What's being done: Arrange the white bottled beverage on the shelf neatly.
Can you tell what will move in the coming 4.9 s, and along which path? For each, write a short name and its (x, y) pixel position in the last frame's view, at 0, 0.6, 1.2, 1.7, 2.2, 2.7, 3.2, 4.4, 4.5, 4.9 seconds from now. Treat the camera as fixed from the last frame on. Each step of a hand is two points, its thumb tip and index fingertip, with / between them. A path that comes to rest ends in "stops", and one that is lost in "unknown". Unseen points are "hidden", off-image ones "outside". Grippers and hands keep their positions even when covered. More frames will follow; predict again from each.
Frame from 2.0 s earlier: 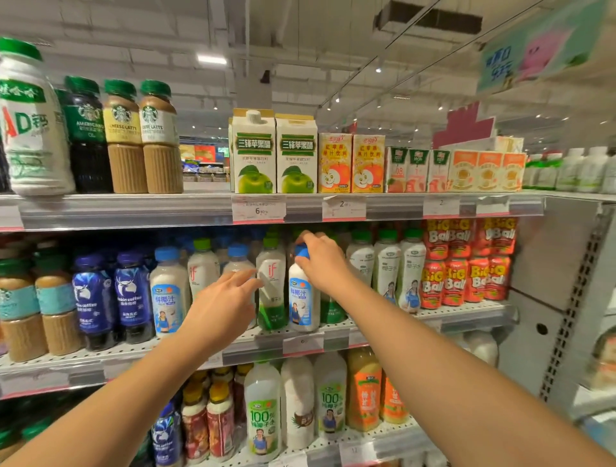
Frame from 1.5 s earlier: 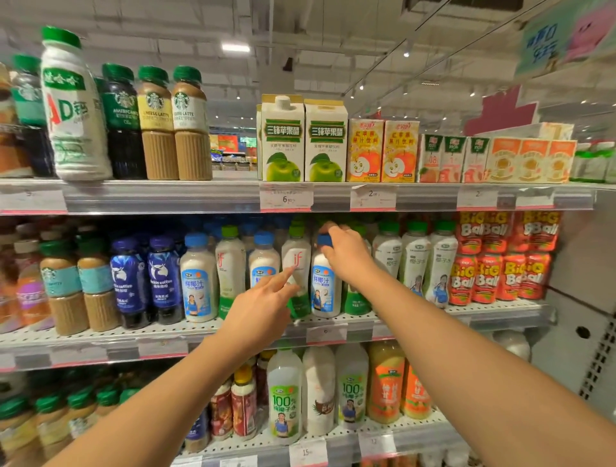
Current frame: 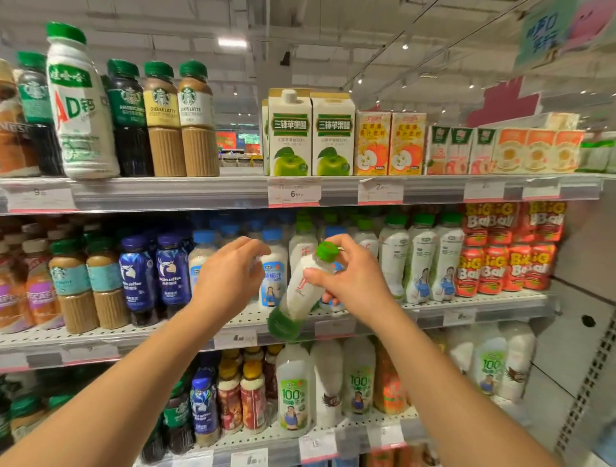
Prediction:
white and green 'if' coconut water bottle: (302, 292) (443, 318) (412, 309) (349, 274) (334, 267) stops
white coconut milk bottle with blue cap: (334, 265) (342, 275) (336, 285) (246, 280) (237, 278) stops
left hand: (256, 264)/(267, 253) (341, 242)/(343, 222) (332, 250)/(330, 231) (248, 250)/(254, 226) (237, 247)/(240, 227) (247, 241)/(247, 225) (249, 240)/(249, 223) (247, 278)/(254, 231) (246, 283)/(252, 237) (227, 324)/(230, 299)
right hand: (305, 272)/(322, 257) (444, 291)/(453, 282) (415, 281)/(419, 270) (351, 249)/(355, 240) (332, 229)/(333, 210) (335, 230)/(331, 211) (338, 229)/(330, 212) (331, 272)/(336, 233) (329, 279)/(333, 242) (295, 369)/(291, 343)

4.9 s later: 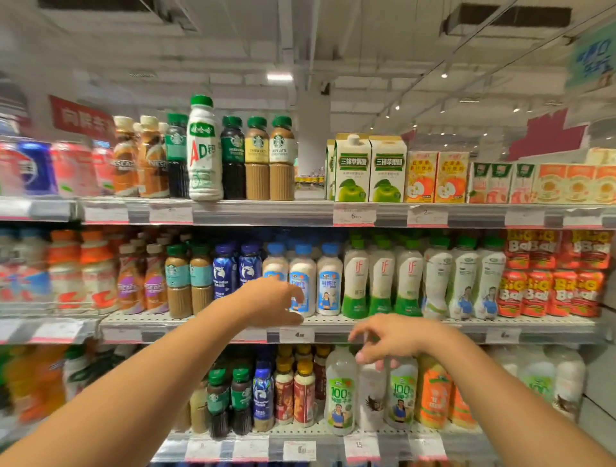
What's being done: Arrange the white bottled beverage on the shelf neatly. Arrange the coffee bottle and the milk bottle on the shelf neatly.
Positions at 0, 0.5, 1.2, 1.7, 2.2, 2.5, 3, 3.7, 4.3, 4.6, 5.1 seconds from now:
dark Starbucks Americano bottle: (241, 402) (241, 402) (241, 402) (241, 402) (239, 400) (244, 400) (245, 402) (300, 299) (323, 251) (323, 238) (303, 192)
Starbucks cheese latte bottle with yellow label: (256, 159) (256, 159) (256, 159) (256, 159) (256, 159) (256, 159) (256, 159) (256, 159) (257, 161) (255, 159) (235, 158)
left hand: (301, 317)/(301, 298) (256, 456)/(259, 424) (144, 450)/(160, 425) (113, 438)/(132, 418) (121, 435)/(136, 413) (148, 420)/(158, 397) (184, 333)/(193, 321) (254, 129)/(269, 106) (257, 129)/(264, 123) (256, 122)/(255, 121) (239, 111)/(240, 99)
right hand: (357, 357)/(350, 338) (309, 457)/(299, 431) (220, 463)/(225, 436) (182, 449)/(192, 429) (217, 390)/(224, 367) (233, 382)/(235, 360) (238, 382)/(245, 369) (289, 265)/(298, 256) (317, 211)/(320, 204) (316, 195)/(321, 189) (293, 145)/(299, 142)

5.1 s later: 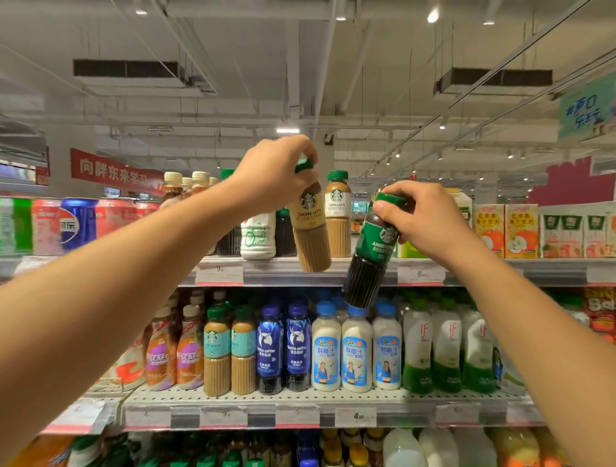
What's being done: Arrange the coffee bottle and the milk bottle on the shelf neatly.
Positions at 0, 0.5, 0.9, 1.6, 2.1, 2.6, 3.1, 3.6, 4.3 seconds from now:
dark Starbucks Americano bottle: (373, 250) (330, 204) (316, 213) stops
Starbucks cheese latte bottle with yellow label: (308, 217) (265, 272) (240, 299) (239, 316) (250, 318) (252, 324) (250, 333) (254, 354) outside
left hand: (317, 169)/(316, 156) (281, 222)/(275, 190) (261, 249)/(255, 217) (263, 267)/(260, 238) (273, 271)/(268, 243) (275, 276)/(271, 249) (274, 282)/(270, 253) (276, 302)/(269, 277) (253, 463)/(258, 449)
right hand: (374, 203)/(377, 200) (322, 158)/(325, 157) (297, 171)/(311, 171) (294, 194)/(311, 171) (302, 207)/(316, 182) (302, 241)/(322, 232) (311, 242)/(323, 240) (270, 334)/(276, 319) outside/(301, 455)

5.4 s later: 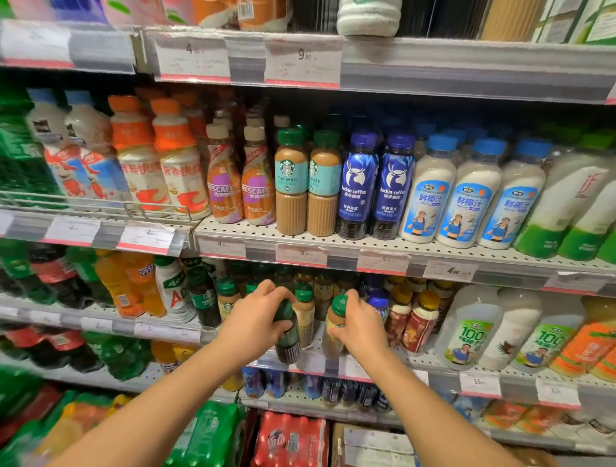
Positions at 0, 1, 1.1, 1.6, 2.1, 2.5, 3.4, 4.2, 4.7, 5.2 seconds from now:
Starbucks cheese latte bottle with yellow label: (335, 327) (327, 318) stops
dark Starbucks Americano bottle: (286, 332) (298, 339) (311, 337) (395, 340) (593, 212) outside outside outside outside outside
Starbucks caffe latte bottle with white label: (510, 14) (510, 14) (510, 14) (510, 14) (510, 14) (510, 14) outside (377, 144) (363, 176) (397, 232)
left hand: (292, 319)/(293, 296) (312, 316)/(310, 290) (323, 313)/(321, 286) (415, 315)/(414, 282) (566, 107)/(573, 84) outside outside (442, 11)/outside (419, 74)/(418, 35) (461, 154)/(456, 111)
right hand: (329, 326)/(346, 299) (336, 322)/(330, 307) (336, 339)/(328, 318) (374, 351)/(387, 310) (562, 224)/(582, 192) outside outside outside (535, 3)/outside (378, 237)/(399, 202)

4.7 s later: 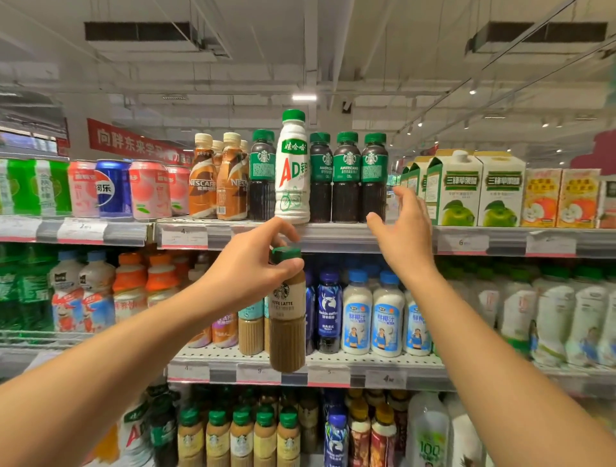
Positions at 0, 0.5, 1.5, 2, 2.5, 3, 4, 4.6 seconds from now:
Starbucks caffe latte bottle with white label: (287, 310) (317, 348) (325, 451) (313, 457) (309, 453) (310, 453) (312, 445) (309, 445)
left hand: (303, 258)/(300, 240) (333, 297)/(329, 274) (268, 404)/(274, 361) (260, 430)/(268, 384) (260, 436)/(269, 384) (260, 436)/(269, 384) (259, 441)/(270, 385) (259, 441)/(270, 384)
right hand: (371, 213)/(392, 192) (295, 353)/(313, 326) (309, 461)/(326, 430) (300, 465)/(318, 440) outside/(319, 440) outside/(326, 434) outside (308, 420)/(312, 403)

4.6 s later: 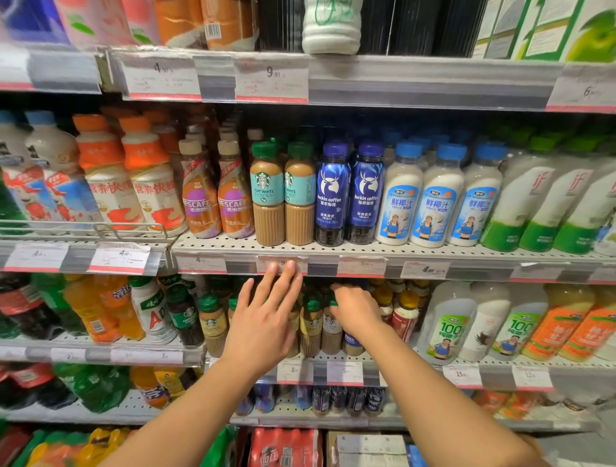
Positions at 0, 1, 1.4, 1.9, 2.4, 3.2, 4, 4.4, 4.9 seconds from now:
white AD calcium milk bottle with green cap: (332, 19) (332, 19) (332, 19) (332, 19) outside (329, 121) (272, 336) (244, 352) (233, 358)
left hand: (287, 327)/(295, 275) (282, 281)/(291, 253) (272, 155)/(273, 92) (263, 165)/(266, 84) (263, 164)/(264, 77) (247, 250)/(242, 198) (155, 407)/(153, 371) (162, 328)/(161, 291) (183, 305)/(173, 309)
right hand: (331, 305)/(334, 290) (336, 319)/(330, 291) (336, 203)/(328, 187) outside outside (322, 30)/outside (260, 322)/(273, 291) (225, 336)/(239, 313) (202, 351)/(216, 326)

